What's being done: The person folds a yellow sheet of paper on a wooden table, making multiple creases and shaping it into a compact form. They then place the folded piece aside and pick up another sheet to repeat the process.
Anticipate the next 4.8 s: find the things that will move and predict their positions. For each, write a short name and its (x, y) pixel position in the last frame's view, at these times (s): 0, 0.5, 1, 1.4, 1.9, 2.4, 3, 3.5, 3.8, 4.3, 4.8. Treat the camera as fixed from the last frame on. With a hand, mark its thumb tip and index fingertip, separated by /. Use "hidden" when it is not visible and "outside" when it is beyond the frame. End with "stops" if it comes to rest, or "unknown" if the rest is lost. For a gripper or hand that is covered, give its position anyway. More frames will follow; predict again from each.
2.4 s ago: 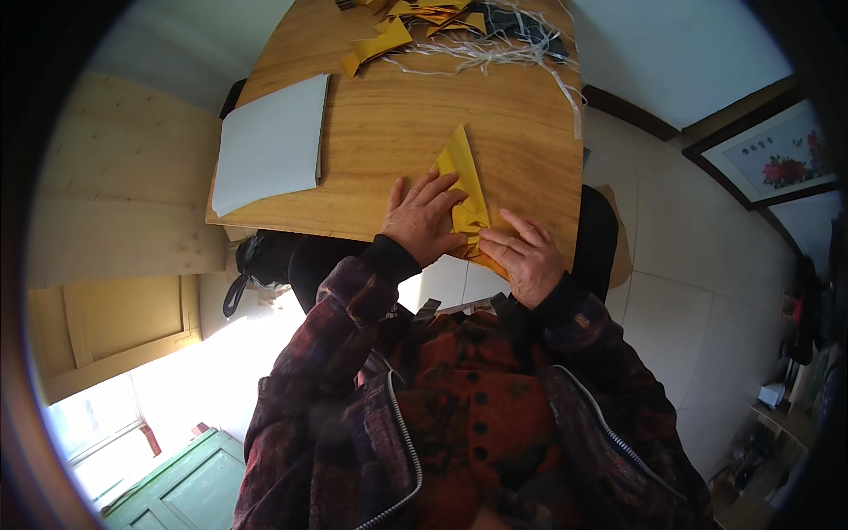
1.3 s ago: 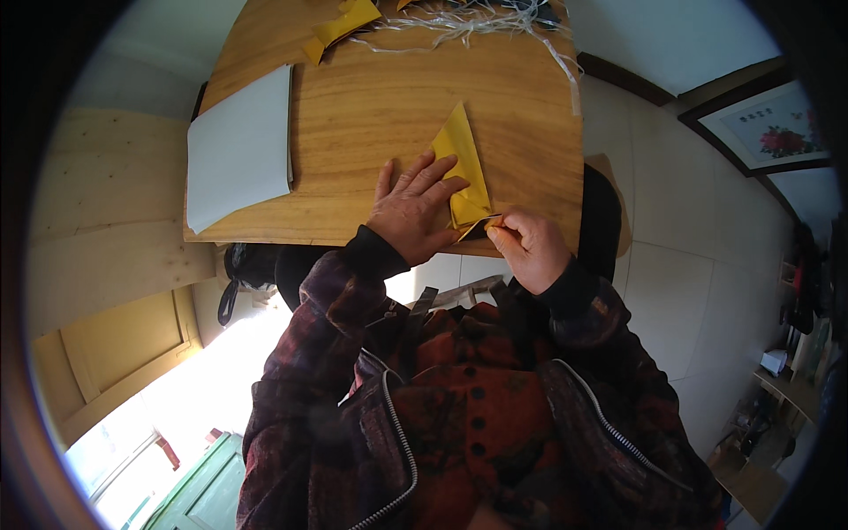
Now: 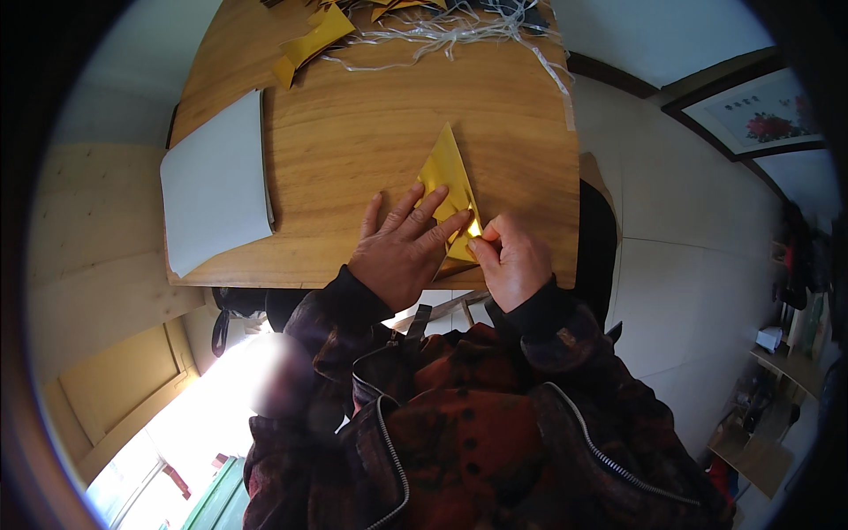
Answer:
right hand: (474, 242)/(489, 240) (487, 244)/(488, 238) (490, 241)/(490, 237) (489, 252)/(486, 239) (492, 248)/(483, 231) (485, 248)/(488, 228) (487, 244)/(488, 227) (489, 243)/(491, 224) (483, 284)/(484, 250) (471, 302)/(472, 245) (468, 300)/(459, 250)

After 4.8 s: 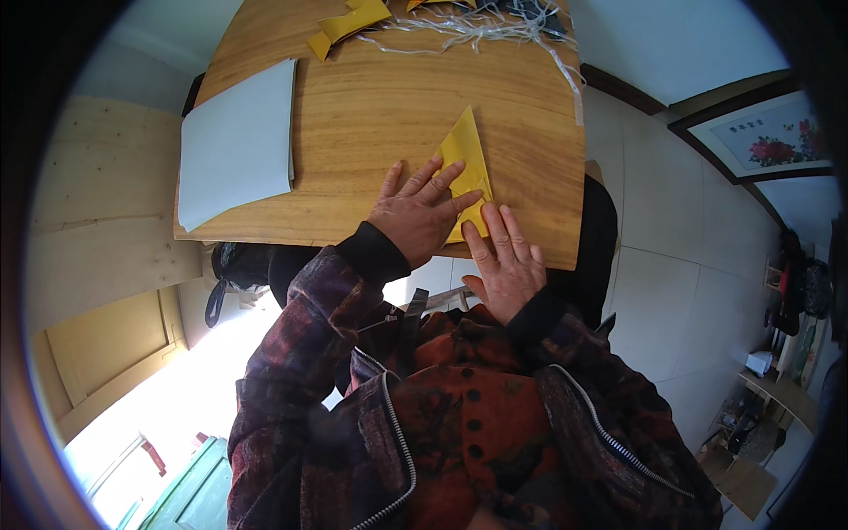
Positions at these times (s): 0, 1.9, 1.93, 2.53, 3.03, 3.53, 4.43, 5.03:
right hand: (471, 279)/(468, 226) (504, 258)/(506, 235) (503, 255)/(506, 235) (498, 231)/(505, 231) (495, 227)/(505, 228) (468, 270)/(478, 221) (482, 273)/(453, 232) (472, 279)/(448, 233)

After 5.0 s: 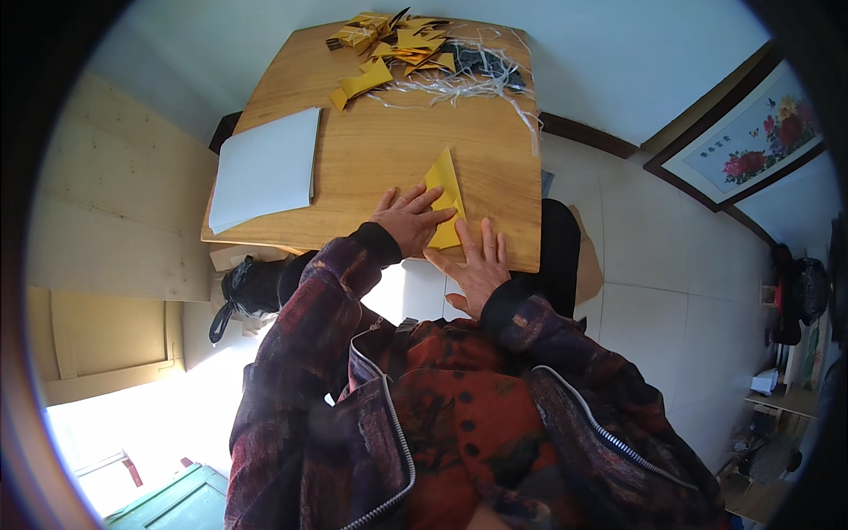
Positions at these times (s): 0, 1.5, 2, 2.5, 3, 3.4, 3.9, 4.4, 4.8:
folded yellow-gold paper: (447, 200) (443, 204) (445, 204) (446, 203) (446, 201) (445, 199) (454, 230) (455, 241) (462, 257)
left hand: (430, 230)/(450, 213) (428, 234)/(448, 215) (430, 236)/(450, 216) (445, 235)/(455, 210) (445, 223)/(455, 196) (444, 213)/(441, 178) (444, 247)/(438, 210) (434, 266)/(431, 229) (425, 253)/(438, 240)
right hand: (454, 294)/(431, 249) (450, 270)/(458, 229) (453, 274)/(456, 232) (456, 277)/(454, 234) (457, 263)/(455, 229) (454, 268)/(456, 227) (473, 278)/(474, 253) (484, 272)/(488, 252) (487, 274)/(483, 254)

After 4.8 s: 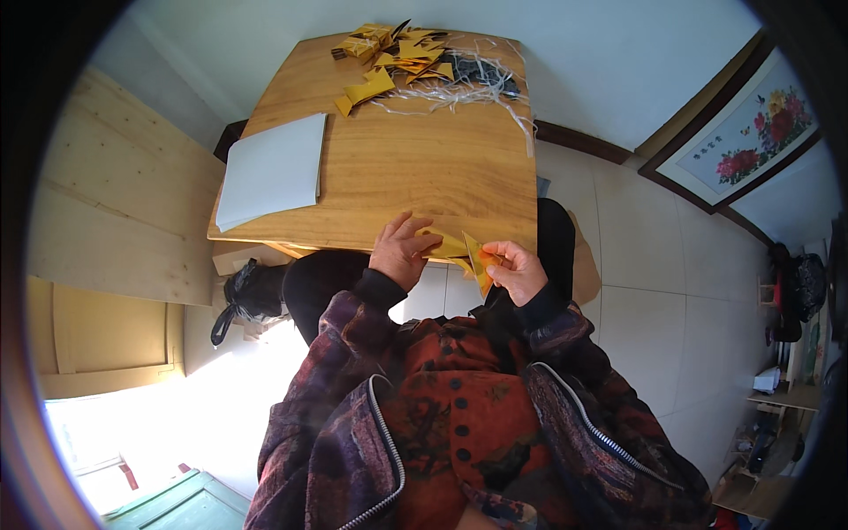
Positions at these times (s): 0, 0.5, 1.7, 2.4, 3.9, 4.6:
folded yellow-gold paper: (462, 254) (453, 260) (428, 235) (467, 267) (459, 230) (457, 223)
left hand: (427, 251)/(439, 238) (431, 230)/(426, 235) (448, 255)/(451, 243) (431, 247)/(435, 239) (449, 249)/(456, 206) (435, 245)/(456, 210)
right hand: (487, 270)/(482, 251) (491, 275)/(477, 259) (475, 256)/(475, 249) (464, 258)/(465, 246) (481, 265)/(470, 251) (471, 234)/(479, 238)

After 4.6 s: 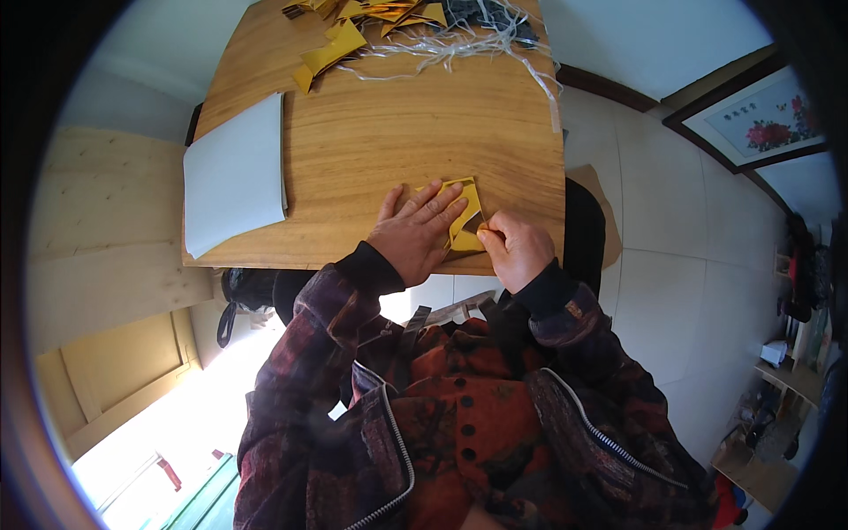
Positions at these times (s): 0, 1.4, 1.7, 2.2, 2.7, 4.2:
left hand: (438, 246)/(461, 199) (443, 238)/(473, 208) (442, 238)/(475, 208) (445, 234)/(473, 210) (440, 231)/(472, 205) (441, 227)/(471, 201)
right hand: (481, 233)/(492, 237) (479, 229)/(495, 227) (478, 228)/(494, 225) (483, 227)/(496, 226) (487, 237)/(496, 231) (484, 298)/(482, 253)

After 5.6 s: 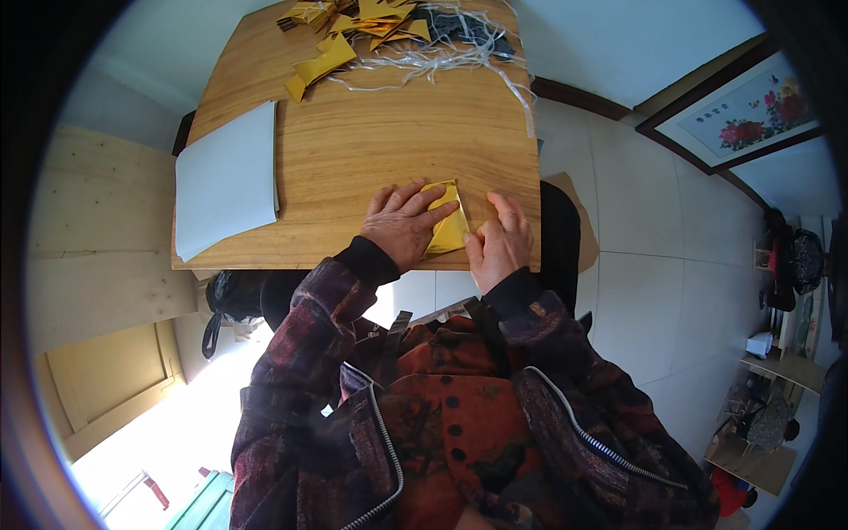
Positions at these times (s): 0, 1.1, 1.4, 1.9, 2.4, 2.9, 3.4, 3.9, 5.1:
folded yellow-gold paper: (445, 221) (426, 215) (424, 210) (421, 216) (438, 231) (427, 248) (439, 275) stops
left hand: (424, 228)/(452, 205) (413, 222)/(432, 202) (408, 216)/(426, 198) (417, 222)/(426, 203) (422, 233)/(414, 201) (414, 242)/(410, 218) (414, 288)/(421, 246) (411, 291)/(411, 241) (403, 281)/(404, 243)
right hand: (471, 237)/(481, 239) (423, 278)/(425, 227) (418, 265)/(409, 225) (411, 272)/(408, 238) (464, 262)/(460, 260) (450, 265)/(446, 256) (457, 270)/(454, 251) (469, 260)/(478, 284) (480, 245)/(459, 254)

